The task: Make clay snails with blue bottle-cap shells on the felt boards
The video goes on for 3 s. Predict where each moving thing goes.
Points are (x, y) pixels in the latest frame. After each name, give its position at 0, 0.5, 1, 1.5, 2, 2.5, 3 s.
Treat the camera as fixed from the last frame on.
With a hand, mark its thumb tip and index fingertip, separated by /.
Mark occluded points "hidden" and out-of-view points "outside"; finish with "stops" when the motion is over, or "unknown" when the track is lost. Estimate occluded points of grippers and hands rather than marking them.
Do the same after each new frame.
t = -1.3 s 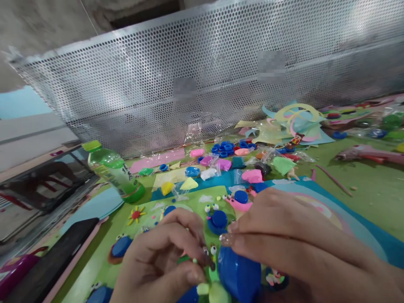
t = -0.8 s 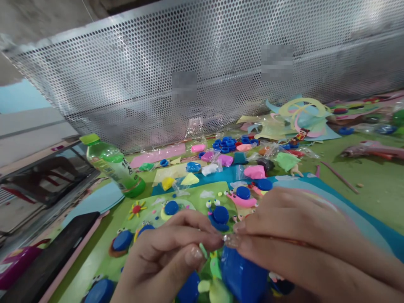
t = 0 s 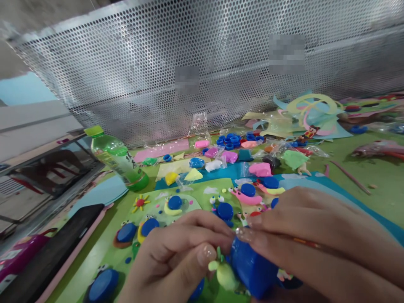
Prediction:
light green clay snail with blue bottle-cap shell: (246, 268) (244, 269) (249, 263) (250, 256) (247, 256) (246, 255) (243, 251)
left hand: (220, 245)/(237, 252) (221, 247)/(236, 253) (194, 230)/(228, 234) (209, 243)/(232, 242) (237, 296)/(226, 245) (235, 272)/(226, 255) (214, 253)/(220, 236)

